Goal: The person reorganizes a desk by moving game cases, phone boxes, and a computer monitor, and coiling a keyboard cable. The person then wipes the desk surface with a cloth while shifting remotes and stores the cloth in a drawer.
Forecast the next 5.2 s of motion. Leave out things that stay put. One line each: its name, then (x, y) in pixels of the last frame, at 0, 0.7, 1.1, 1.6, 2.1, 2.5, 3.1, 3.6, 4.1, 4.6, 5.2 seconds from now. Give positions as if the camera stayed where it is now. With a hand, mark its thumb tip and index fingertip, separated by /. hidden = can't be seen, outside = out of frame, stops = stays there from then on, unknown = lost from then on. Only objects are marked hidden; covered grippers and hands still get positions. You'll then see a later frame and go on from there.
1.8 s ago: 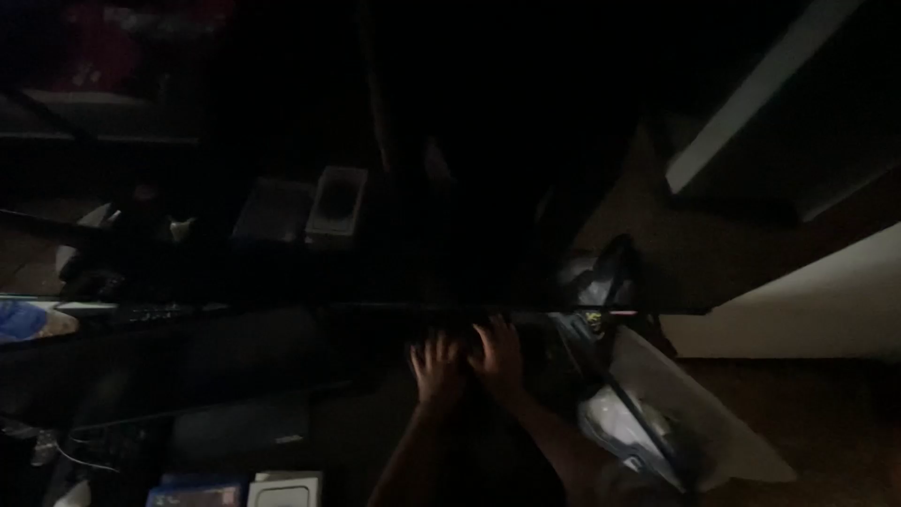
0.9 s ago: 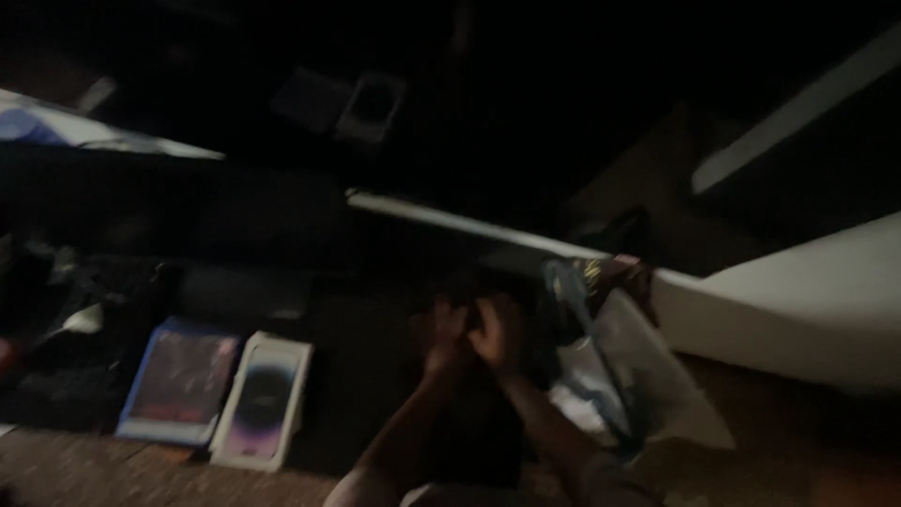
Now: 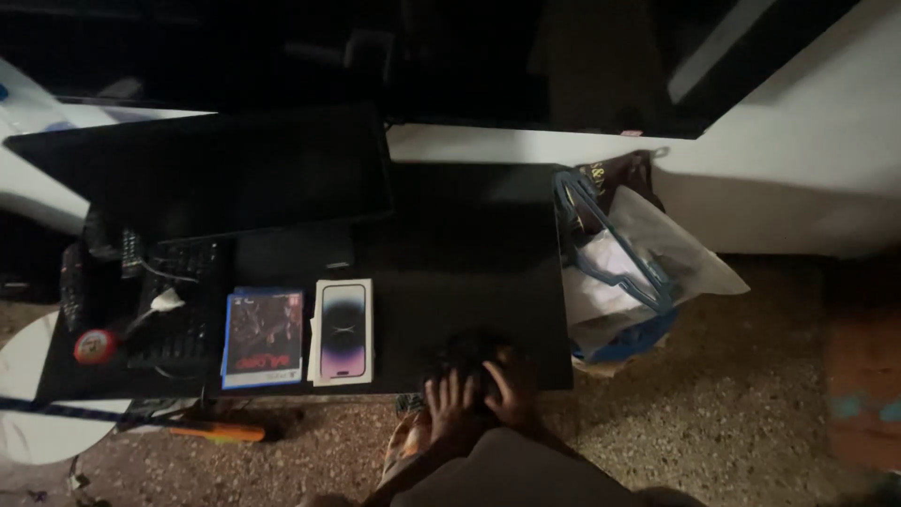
game case with dark cover and red title: (265, 335) (265, 335) (251, 362) (232, 361) (375, 276) (415, 223) (387, 209) (385, 202) (372, 209) stops
blue Uncharted game case: hidden hidden hidden hidden (213, 377) (213, 377) (213, 377) (213, 377) (213, 377) (229, 364) (207, 370)
left hand: (486, 405)/(469, 370) (346, 394)/(344, 375) (237, 427)/(206, 434) (245, 403)/(201, 412) (351, 327)/(276, 308) (415, 243)/(371, 210) (406, 244)/(370, 227) (403, 240)/(373, 220) (361, 363)/(362, 345) (242, 398)/(223, 402) (238, 400)/(216, 402)
right hand: (486, 390)/(487, 359) (396, 303)/(397, 299) (248, 339)/(247, 328) (247, 336)/(227, 323) (409, 291)/(420, 266) (445, 237)/(448, 217) (419, 231)/(419, 203) (410, 219)/(414, 195) (409, 294)/(407, 290) (249, 325)/(244, 316) (238, 337)/(226, 318)

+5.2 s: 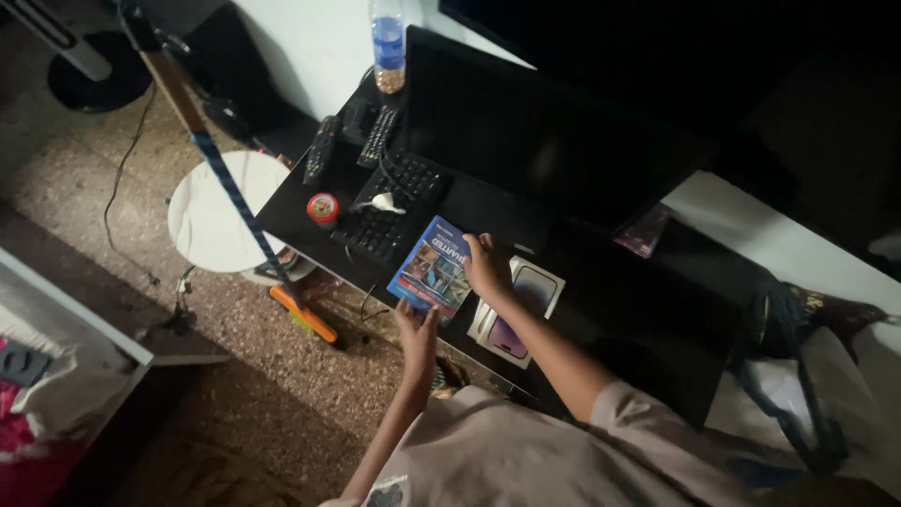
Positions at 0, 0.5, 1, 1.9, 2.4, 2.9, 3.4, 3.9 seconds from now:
blue Uncharted game case: (435, 269) (525, 259) (684, 307) (676, 231) (643, 222) (671, 219) stops
game case with colorful red cover: hidden (434, 274) (434, 274) (434, 274) (434, 274) (434, 274) (434, 274) (456, 271)
left hand: (435, 307)/(407, 295) (481, 300)/(457, 267) (630, 326)/(612, 280) (652, 237)/(636, 207) (630, 219)/(621, 192) (685, 270)/(662, 250) (528, 306)/(517, 289) (438, 303)/(430, 300)
right hand: (466, 257)/(467, 236) (564, 277)/(582, 253) (700, 345)/(722, 334) (688, 264)/(686, 255) (661, 257)/(658, 244) (683, 272)/(676, 263) (617, 287)/(605, 284) (476, 241)/(477, 228)

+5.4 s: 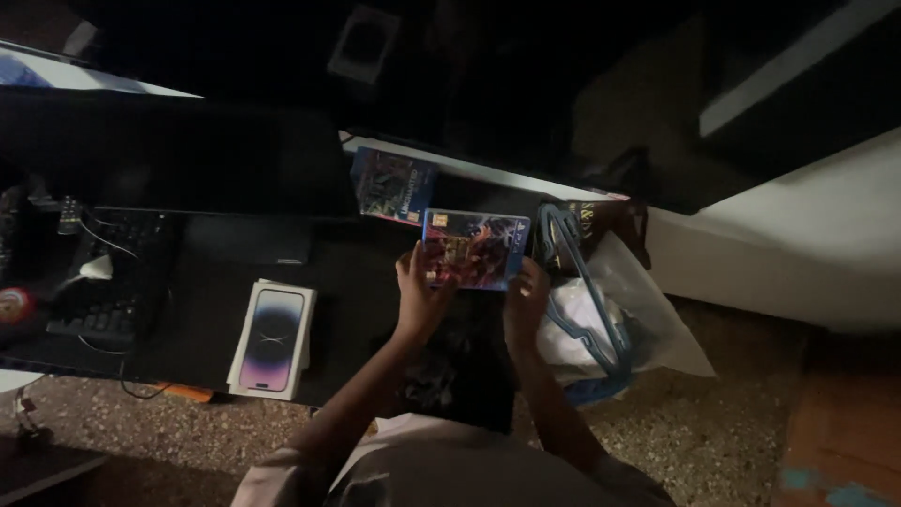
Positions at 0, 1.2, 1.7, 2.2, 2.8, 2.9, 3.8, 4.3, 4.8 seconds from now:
game case with colorful red cover: (474, 251) (397, 187) (408, 191) stops
iPhone box with purple picture: (275, 339) (275, 339) (275, 339) (275, 339) (276, 348) (285, 345) (517, 210) (522, 207) (508, 211)
left hand: (453, 281)/(417, 242) (405, 191)/(385, 168) (407, 286)/(414, 270) (247, 386)/(235, 383) (272, 394)/(250, 367) (278, 394)/(250, 364) (489, 202)/(470, 185) (495, 207)/(486, 181) (340, 312)/(350, 291)
right hand: (513, 275)/(524, 260) (438, 208)/(438, 196) (445, 266)/(443, 255) (344, 308)/(347, 289) (330, 314)/(338, 290) (345, 308)/(357, 286) (536, 241)/(547, 230) (538, 240)/(555, 225) (469, 312)/(471, 301)

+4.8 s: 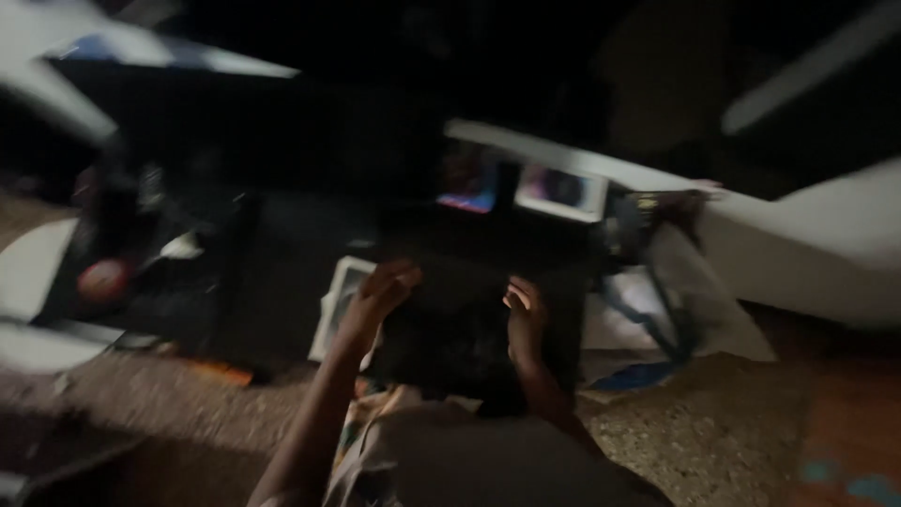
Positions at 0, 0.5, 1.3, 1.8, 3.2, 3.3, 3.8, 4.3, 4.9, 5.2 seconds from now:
iPhone box with gray picture: (346, 307) (359, 304) (389, 302) (534, 244) (562, 177) stops
small square white box: (336, 320) (336, 320) (336, 320) (336, 320) (336, 320) (336, 320) (374, 303) (398, 294) (584, 184) (578, 181)
left hand: (401, 284)/(407, 266) (307, 365)/(302, 351) (346, 349)/(350, 330) (490, 242)/(491, 223) (396, 297)/(400, 287) (342, 332)/(350, 320) (330, 337)/(323, 326) (385, 326)/(384, 310) (553, 204)/(545, 191) (558, 194)/(546, 176)
right hand: (514, 292)/(514, 282) (378, 261)/(375, 248) (427, 286)/(438, 263) (575, 266)/(577, 255) (495, 270)/(500, 260) (441, 293)/(442, 284) (382, 286)/(406, 270) (416, 307)/(426, 287) (599, 214)/(599, 203) (590, 199)/(594, 195)

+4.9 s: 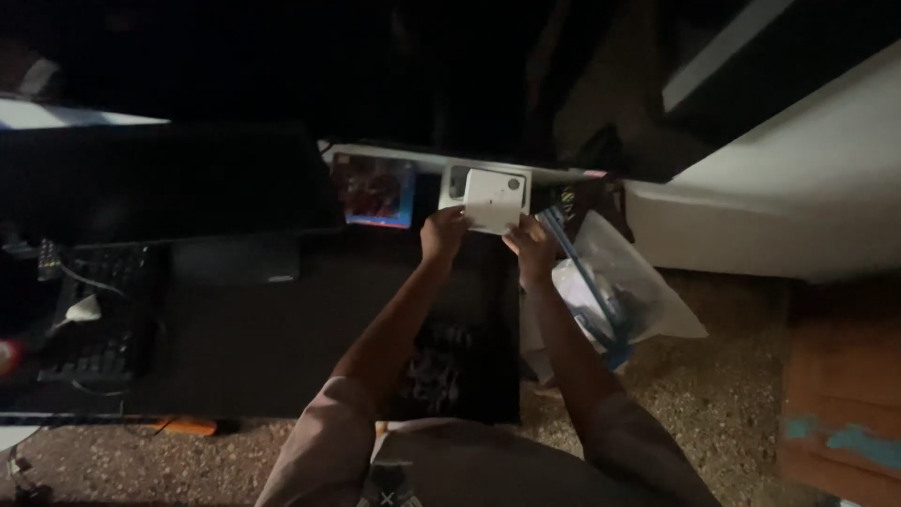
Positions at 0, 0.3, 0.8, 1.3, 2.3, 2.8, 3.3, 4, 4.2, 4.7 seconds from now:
black cloth: (450, 369) (450, 369) (450, 369) (343, 355) (470, 277) (303, 380) (240, 357) (224, 344) stops
small square white box: (494, 200) (491, 196) (475, 192) stops
black computer monitor: (162, 183) (162, 183) (162, 183) (162, 183) (162, 183) (162, 183) (162, 183) (147, 191) (202, 217) (445, 294)
left hand: (468, 222)/(460, 210) (473, 211)/(460, 194) (439, 294)/(433, 277) (293, 408)/(290, 395) (296, 415)/(295, 403) (248, 401)/(250, 390) (184, 358)/(190, 346) (13, 217)/outside (71, 234)/(39, 211) (321, 287)/(293, 273)
right hand: (513, 227)/(514, 215) (507, 212)/(512, 206) (460, 317)/(467, 312) (353, 317)/(355, 313) (426, 303)/(449, 290) (313, 352)/(304, 354) (220, 370)/(203, 348) (354, 182)/(384, 179) (425, 213)/(437, 202) (586, 303)/(584, 288)

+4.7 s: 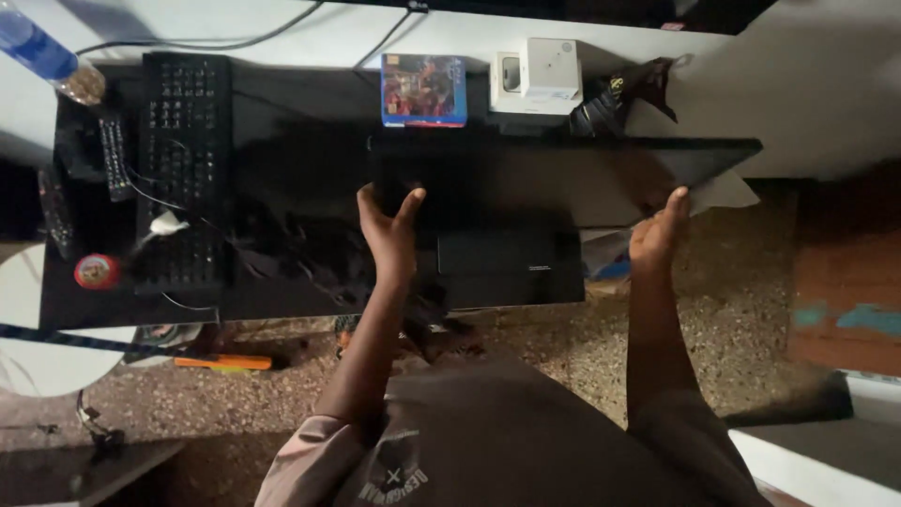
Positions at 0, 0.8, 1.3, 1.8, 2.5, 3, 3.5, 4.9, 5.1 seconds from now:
black cloth: (324, 268) (324, 268) (332, 276) (226, 205) (215, 165) (315, 296) (262, 165) (318, 250) (318, 250)
black computer monitor: (556, 183) (539, 222) (539, 222) (539, 222) (539, 222) (539, 222) (539, 222) (548, 180) (558, 133)
left hand: (421, 193)/(388, 183) (368, 264)/(326, 246) (323, 264)/(337, 263) (297, 285)/(298, 278) (229, 294)/(216, 270) (276, 321)/(271, 296) (290, 336)/(251, 291) (423, 190)/(403, 173) (426, 141)/(402, 119)
right hand: (683, 191)/(675, 179) (544, 264)/(552, 260) (328, 272)/(362, 241) (235, 209)/(250, 183) (223, 162)/(225, 124) (336, 312)/(340, 285) (271, 148)/(265, 124) (709, 186)/(695, 176) (718, 149)/(701, 145)

